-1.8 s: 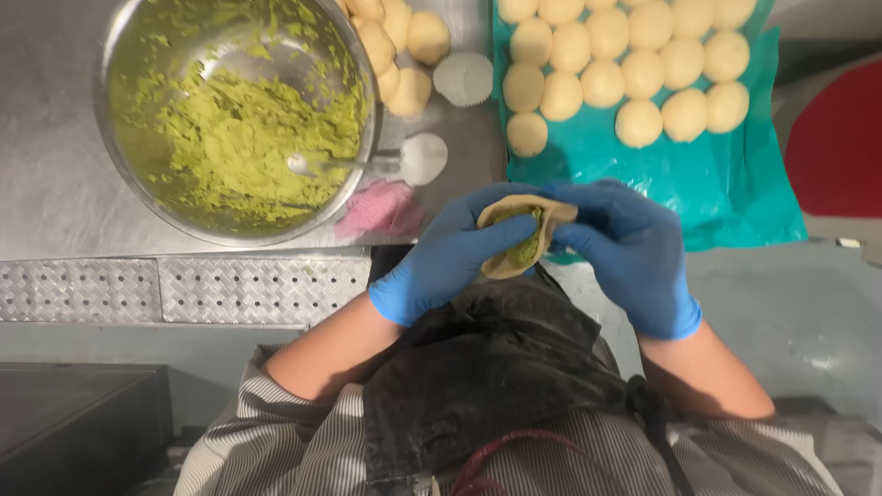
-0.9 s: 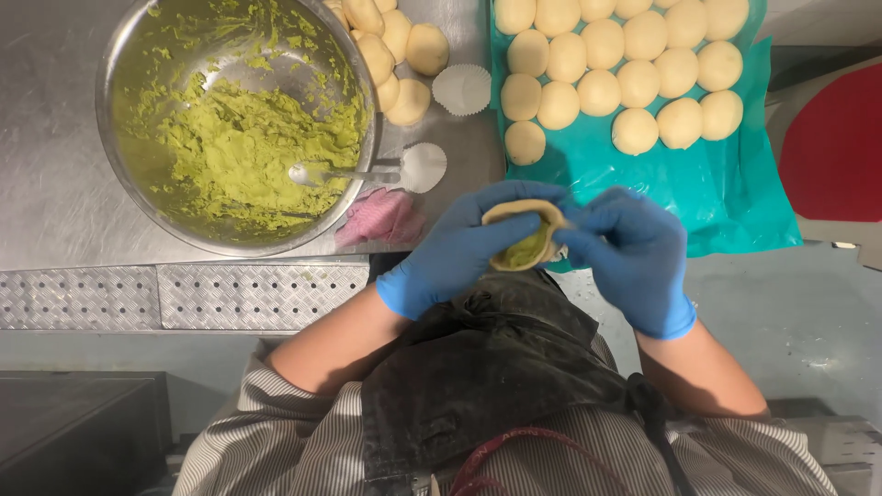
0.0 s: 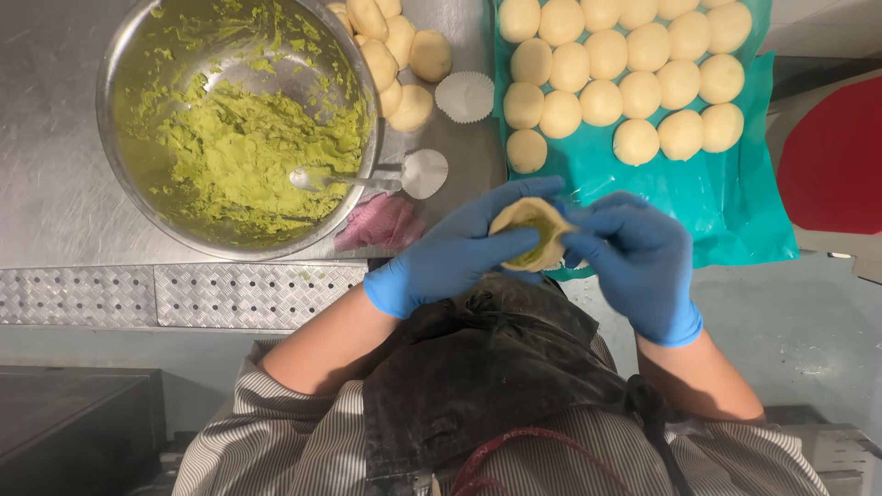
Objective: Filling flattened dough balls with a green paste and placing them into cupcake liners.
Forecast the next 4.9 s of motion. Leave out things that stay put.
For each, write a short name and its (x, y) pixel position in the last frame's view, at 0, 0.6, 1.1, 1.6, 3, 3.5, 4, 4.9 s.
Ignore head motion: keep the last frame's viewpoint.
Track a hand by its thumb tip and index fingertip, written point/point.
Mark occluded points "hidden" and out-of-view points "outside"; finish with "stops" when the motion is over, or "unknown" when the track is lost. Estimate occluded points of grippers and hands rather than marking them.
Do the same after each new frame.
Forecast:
dough bun with green filling: (531, 234) (545, 237) (527, 249) (534, 217) (532, 253) (527, 276) (524, 252) (523, 257)
left hand: (526, 232)/(551, 186) (534, 234)/(564, 191) (529, 236)/(561, 217) (535, 211)/(555, 176) (525, 237)/(564, 190) (525, 255)/(581, 202) (551, 217)/(570, 146) (467, 159)/(574, 177)
right hand: (566, 234)/(570, 222) (581, 222)/(586, 216) (543, 264)/(561, 246) (558, 230)/(568, 207) (540, 266)/(552, 259) (534, 303)/(555, 281) (533, 260)/(558, 244) (522, 271)/(537, 254)

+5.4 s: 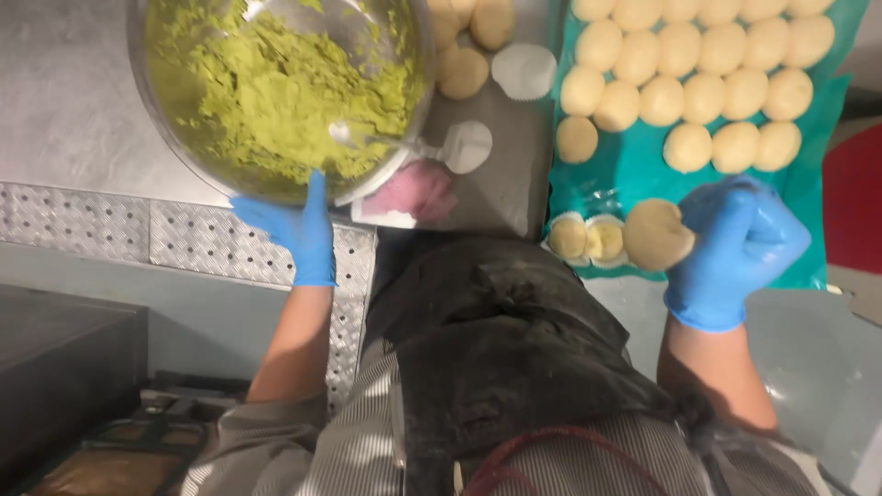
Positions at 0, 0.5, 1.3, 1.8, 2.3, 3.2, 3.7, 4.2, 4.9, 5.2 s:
dough bun with green filling: (657, 236) (669, 242) (653, 242) (674, 231) (559, 257) (612, 236) (630, 237) (590, 270) (537, 245) (537, 187)
left hand: (318, 175)/(236, 197) (296, 227)/(248, 206) (409, 164)/(425, 167) (403, 203)/(398, 149) (567, 278)/(604, 222) (589, 141)/(698, 167) (555, 150)/(674, 144) (468, 143)/(638, 106) (467, 145)/(559, 137) (322, 119)/(397, 40)
right hand: (718, 196)/(694, 220) (740, 199)/(712, 227) (716, 208)/(689, 225) (752, 184)/(726, 225) (635, 250)/(610, 209) (600, 277)/(638, 251) (622, 263)/(642, 222) (555, 282)/(584, 227) (489, 275)/(508, 190) (540, 162)/(524, 150)

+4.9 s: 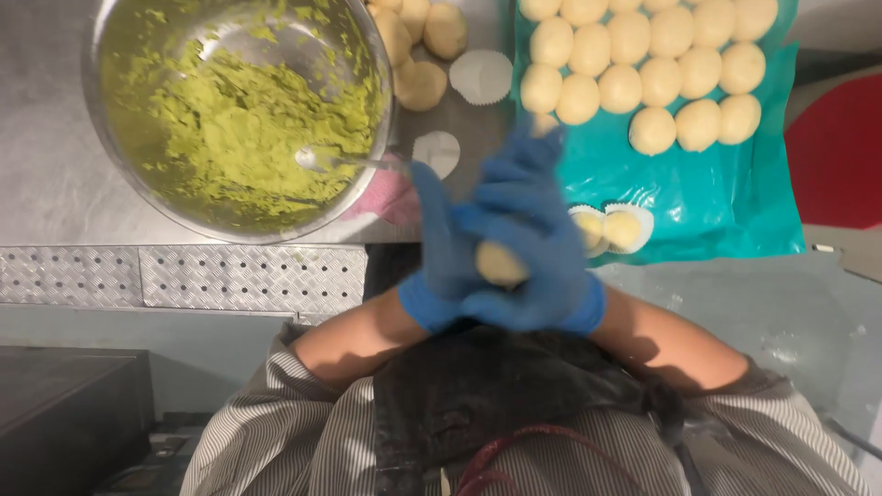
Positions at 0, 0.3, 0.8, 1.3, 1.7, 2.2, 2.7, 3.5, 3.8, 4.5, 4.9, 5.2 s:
dough bun with green filling: (502, 262) (507, 200) (525, 178) (547, 151) (567, 127) (588, 149) (723, 172) (686, 236) stops
dough ball: (543, 125) (543, 125) (543, 125) (543, 125) (543, 125) (543, 125) (543, 125) (543, 125) (551, 136) (576, 183) (600, 212) (613, 228)
white paper cupcake liner: (437, 153) (437, 153) (440, 138) (473, 145) (474, 120) (578, 152) (731, 173) (685, 238) stops
left hand: (424, 174)/(511, 157) (274, 171)/(341, 88) (335, 204)/(369, 157) (491, 170)/(455, 87) (458, 103)/(459, 71) (562, 110)/(583, 102) (658, 193)/(658, 161) (583, 214)/(578, 185) (500, 218)/(503, 193) (561, 198)/(583, 132) (591, 208)/(594, 158) (592, 224)/(602, 184)
right hand: (454, 299)/(461, 215) (506, 177)/(490, 167) (458, 137)/(476, 144) (503, 134)/(495, 121) (572, 130)/(552, 97) (581, 152)/(601, 111) (739, 178)/(769, 135) (635, 166)/(638, 144) (581, 115)/(584, 123) (605, 160)/(602, 150) (606, 196)/(622, 168) (622, 211)/(648, 162)

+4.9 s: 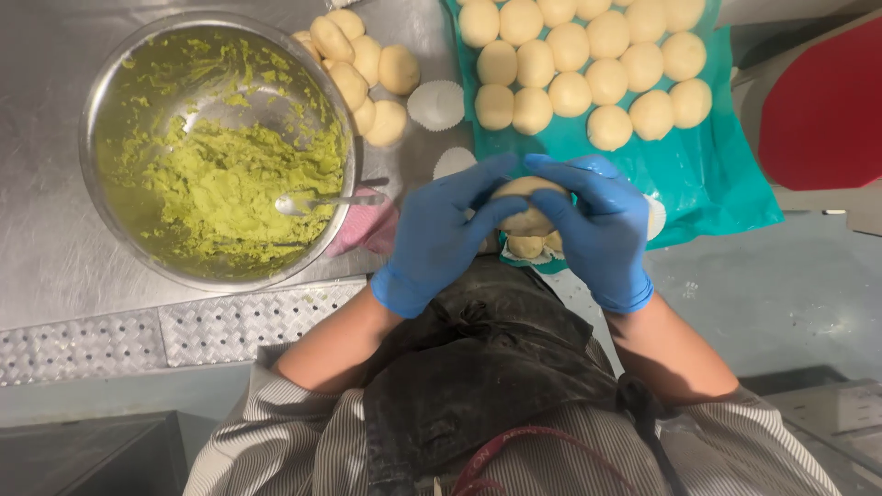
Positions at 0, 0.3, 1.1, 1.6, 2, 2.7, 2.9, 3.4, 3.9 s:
dough ball: (529, 207) (534, 224) (524, 249) (516, 246) (513, 246) (514, 247) (515, 247) (488, 257) (388, 283)
left hand: (515, 204)/(510, 158) (518, 219)/(520, 181) (518, 230)/(524, 196) (509, 226)/(513, 191) (512, 235)/(506, 186) (510, 233)/(514, 206) (504, 230)/(507, 200) (493, 238)/(494, 214) (435, 257)/(438, 243)
right hand: (534, 191)/(542, 163) (548, 202)/(555, 155) (512, 236)/(526, 181) (532, 217)/(538, 191) (538, 213)/(540, 192) (519, 238)/(528, 206) (535, 217)/(535, 195) (501, 252)/(501, 212) (460, 256)/(458, 237)

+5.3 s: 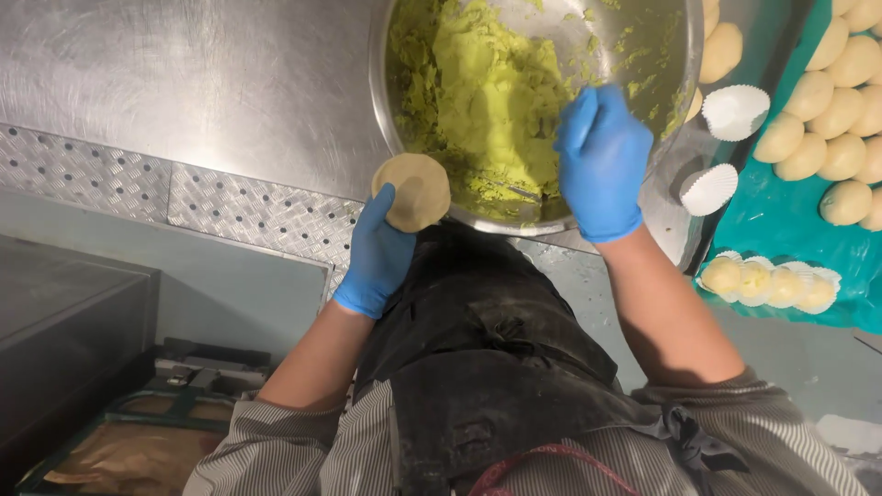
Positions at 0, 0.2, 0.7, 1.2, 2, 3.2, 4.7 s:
dough ball: (412, 192) (416, 198) (428, 201) (420, 204) (529, 197) (542, 232) (638, 295)
metal spoon: (557, 135) (595, 112) (602, 113) (609, 119) (614, 246) (628, 224) (488, 162)
left hand: (385, 193)/(406, 173) (389, 199)/(409, 180) (404, 200)/(421, 177) (391, 201)/(413, 181) (546, 212)/(534, 164) (540, 243)/(550, 185) (634, 307)/(654, 273)
right hand: (584, 95)/(580, 119) (638, 87)/(623, 96) (649, 84)/(630, 100) (676, 100)/(654, 107) (674, 251)/(653, 270) (570, 230)/(561, 210) (674, 304)/(694, 265)

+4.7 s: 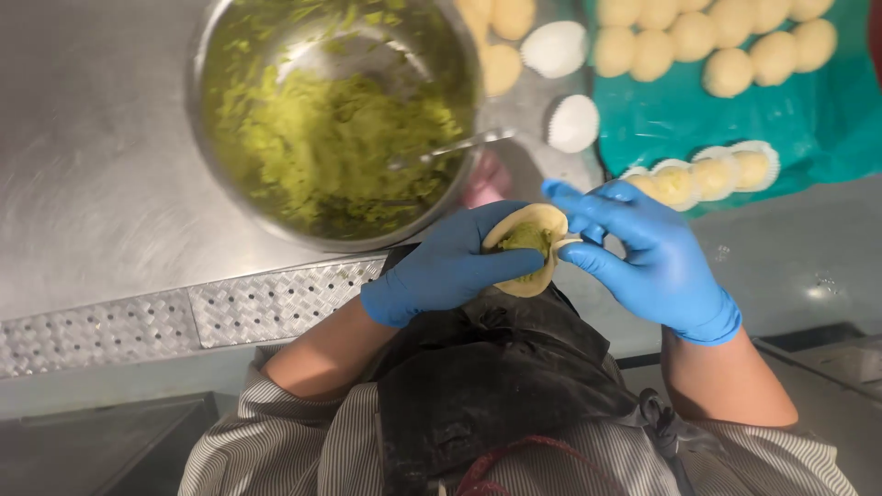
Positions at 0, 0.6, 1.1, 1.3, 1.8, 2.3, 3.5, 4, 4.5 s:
dough ball: (528, 249) (540, 260) (568, 228) (557, 215) (557, 255) (551, 221) (565, 263) (561, 257) (570, 230)
left hand: (527, 262)/(543, 222) (557, 265)/(575, 234) (574, 209)/(589, 190) (576, 200)/(601, 161) (574, 231)/(594, 202) (570, 207)/(592, 192) (578, 220)/(614, 205) (572, 232)/(609, 228) (581, 221)/(612, 188)
right hand: (563, 244)/(557, 202) (594, 262)/(602, 254) (608, 208)/(619, 201) (599, 199)/(609, 193) (584, 251)/(588, 217) (584, 227)/(592, 233) (585, 257)/(589, 222) (579, 265)/(583, 253) (597, 220)/(605, 203)

